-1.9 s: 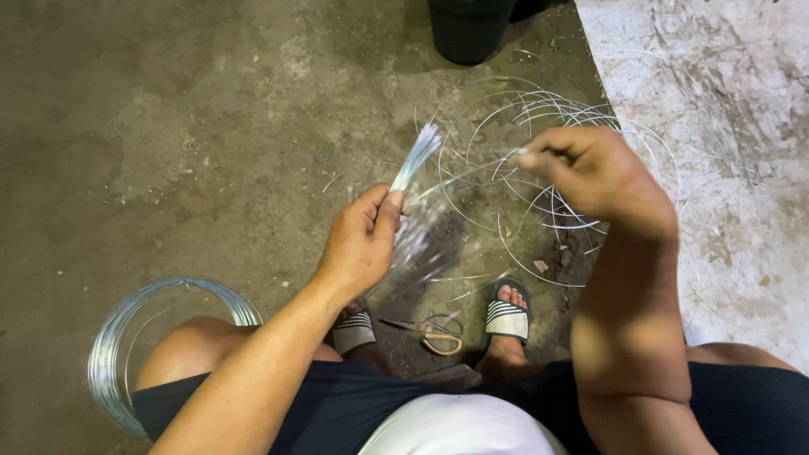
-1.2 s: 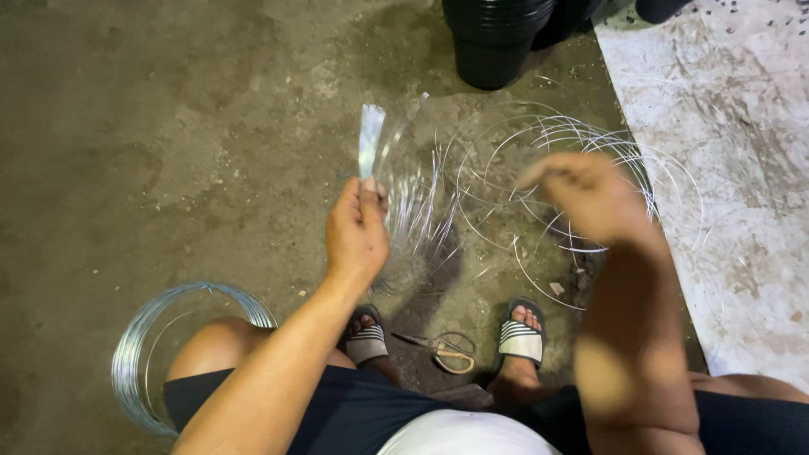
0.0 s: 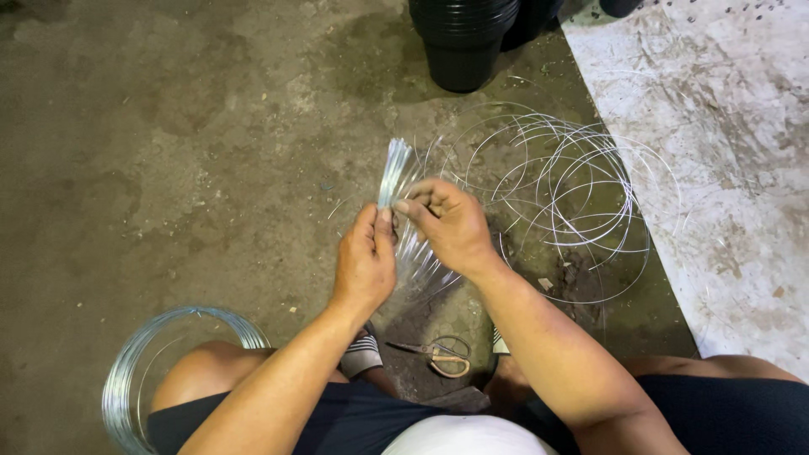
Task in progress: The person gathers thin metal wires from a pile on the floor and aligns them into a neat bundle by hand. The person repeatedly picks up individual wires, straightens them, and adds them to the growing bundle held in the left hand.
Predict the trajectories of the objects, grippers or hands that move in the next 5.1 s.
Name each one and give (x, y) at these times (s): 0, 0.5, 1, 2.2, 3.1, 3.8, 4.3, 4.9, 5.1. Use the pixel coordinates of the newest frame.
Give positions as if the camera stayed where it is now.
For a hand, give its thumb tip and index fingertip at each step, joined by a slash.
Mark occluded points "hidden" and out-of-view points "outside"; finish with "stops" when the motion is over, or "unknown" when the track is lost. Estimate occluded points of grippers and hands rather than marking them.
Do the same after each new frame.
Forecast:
bundle of straight silver wires: (387, 202) (397, 205) (393, 208) (409, 214) (357, 162) (273, 174) (280, 183) (312, 160) (316, 157)
left hand: (387, 213)/(390, 229) (397, 219)/(400, 236) (395, 218)/(397, 236) (404, 226)/(409, 246) (359, 174)/(365, 192) (278, 184)/(284, 208) (287, 187)/(289, 212) (317, 162)/(318, 186) (321, 161)/(325, 185)
right hand: (402, 204)/(405, 186) (414, 203)/(435, 139) (419, 193)/(418, 176) (426, 187)/(430, 152) (550, 177)/(547, 177) (550, 192)/(563, 193) (540, 177)/(552, 180) (509, 184)/(531, 190) (514, 189)/(526, 189)

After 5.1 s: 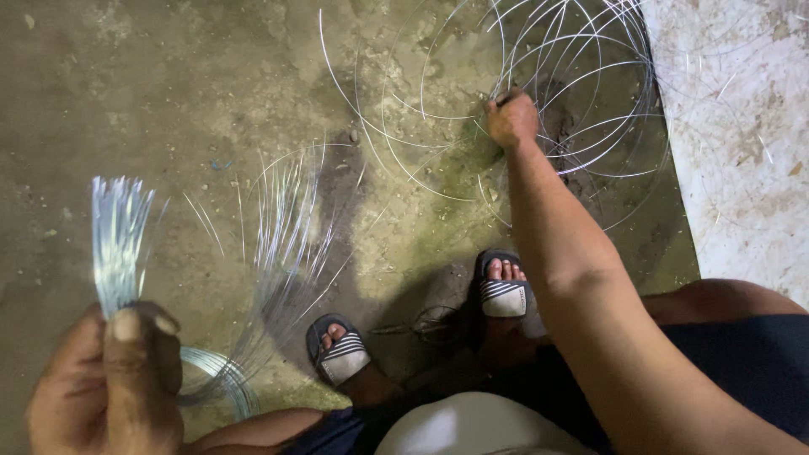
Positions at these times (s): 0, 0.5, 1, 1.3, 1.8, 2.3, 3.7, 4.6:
bundle of straight silver wires: (120, 301) (149, 291) (145, 292) (138, 311) (160, 293) (179, 287) (255, 247) (376, 281)
loose curled silver wires: (566, 88) (554, 68) (540, 80) (557, 113) (554, 129) stops
left hand: (130, 314)/(170, 331) (158, 317)/(192, 330) (149, 313)/(184, 327) (146, 329)/(192, 331) (174, 312)/(224, 316) (196, 286)/(237, 285) (273, 265)/(305, 262) (380, 310)/(384, 305)
right hand: (488, 102)/(503, 98) (487, 113)/(496, 105) (514, 99)/(499, 98) (592, 26)/(568, 37) (713, 17)/(665, 44) (513, 191)/(485, 200) (429, 275)/(418, 273) (444, 338)/(440, 306)

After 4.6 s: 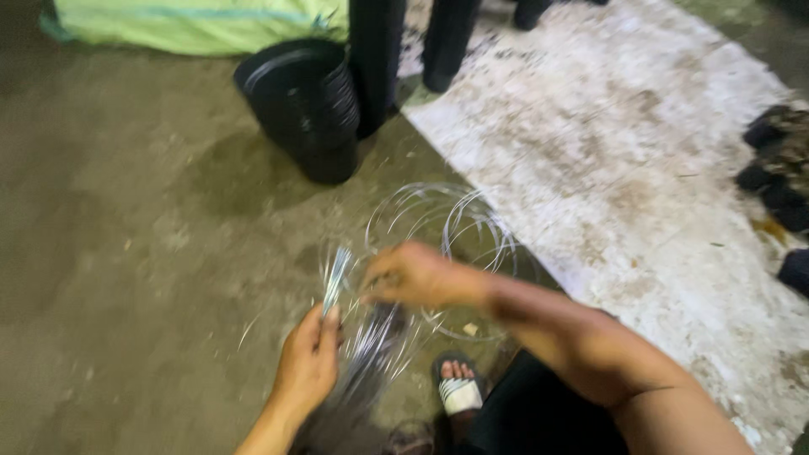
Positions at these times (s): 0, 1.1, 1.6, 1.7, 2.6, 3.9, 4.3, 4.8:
bundle of straight silver wires: (331, 301) (212, 301) (184, 293) (188, 290) (200, 295) (269, 298) (292, 301) (294, 306)
left hand: (334, 314)/(339, 325) (227, 300)/(237, 322) (198, 287)/(210, 309) (201, 288)/(212, 306) (212, 297)/(227, 312) (272, 312)/(290, 320) (296, 311)/(312, 326) (299, 312)/(311, 327)

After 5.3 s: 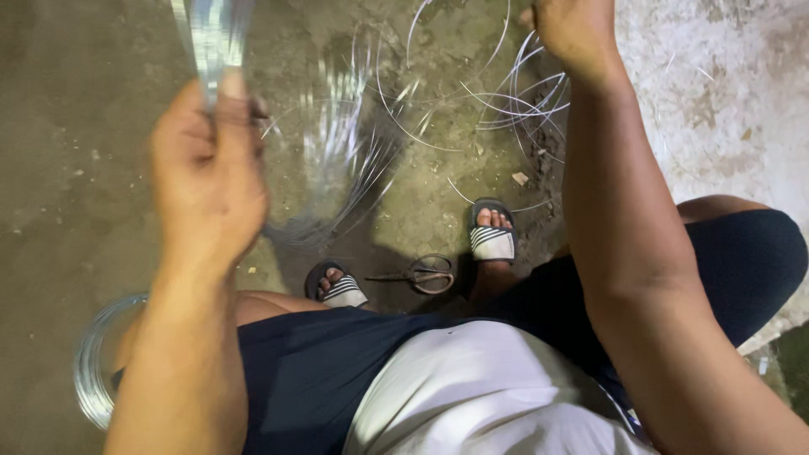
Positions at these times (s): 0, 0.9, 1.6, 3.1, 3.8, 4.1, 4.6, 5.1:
bundle of straight silver wires: (220, 76) (159, 34) (289, 89) (337, 117) (361, 126) (356, 125) (350, 120) (221, 82)
left hand: (231, 83)/(259, 125) (146, 49)/(192, 102) (289, 104)/(310, 121) (337, 130)/(347, 149) (358, 139)/(366, 160) (355, 138)/(361, 162) (349, 134)/(357, 155) (228, 98)/(250, 138)

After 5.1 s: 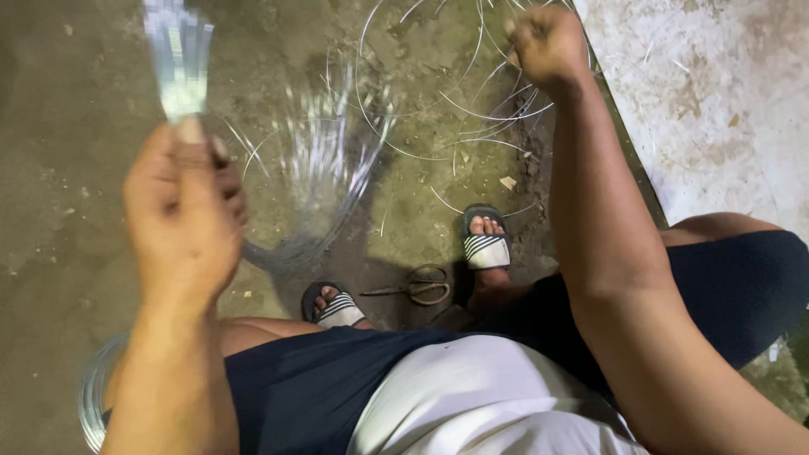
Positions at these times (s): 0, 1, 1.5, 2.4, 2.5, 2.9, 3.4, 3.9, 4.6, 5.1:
bundle of straight silver wires: (186, 116) (148, 100) (141, 103) (196, 172) (196, 166) (185, 157) (220, 172) (333, 179) (334, 186) (340, 185)
loose curled silver wires: (487, 76) (526, 50) (494, 28) hidden hidden hidden hidden (295, 348) outside hidden
left hand: (194, 132)/(221, 168) (149, 107)/(184, 152) (142, 114)/(178, 154) (204, 144)/(233, 147) (206, 140)/(241, 154) (200, 137)/(234, 160) (263, 152)/(272, 155) (384, 184)/(381, 158) (382, 188)/(387, 173) (385, 188)/(391, 176)
right hand: (508, 31)/(505, 37) (508, 129)/(505, 119) (511, 96)/(513, 91) (499, 38)/(494, 56) outside/(527, 14) outside (428, 147)/(433, 165) (390, 207)/(384, 206) (435, 150)/(423, 100) (412, 158)/(400, 132)

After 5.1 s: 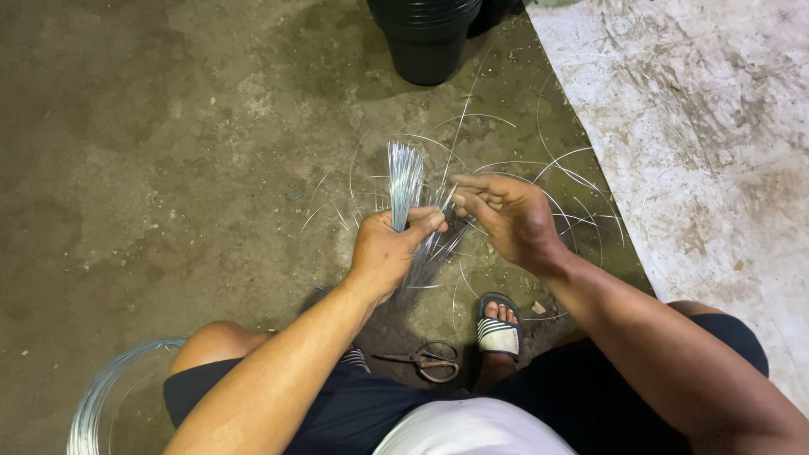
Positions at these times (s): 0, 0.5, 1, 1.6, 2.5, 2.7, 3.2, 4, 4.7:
bundle of straight silver wires: (401, 212) (405, 215) (411, 222) (412, 225) (413, 226) (408, 222) (403, 219) (409, 223) (424, 224)
loose curled silver wires: (445, 205) (447, 208) (453, 217) (454, 218) (453, 223) (451, 214) stops
left hand: (436, 219)/(439, 214) (440, 222)/(443, 220) (444, 234)/(446, 233) (445, 236)/(447, 234) (444, 238)/(446, 236) (442, 233)/(443, 231) (437, 227)/(441, 226) (441, 228)/(445, 227) (447, 232)/(446, 243)
right hand: (461, 200)/(454, 181) (461, 200)/(454, 187) (475, 162)/(472, 178) (469, 171)/(461, 176) (456, 193)/(454, 199) (477, 186)/(455, 163) (461, 211)/(448, 197) (447, 220)/(441, 197) (457, 197)/(452, 212)

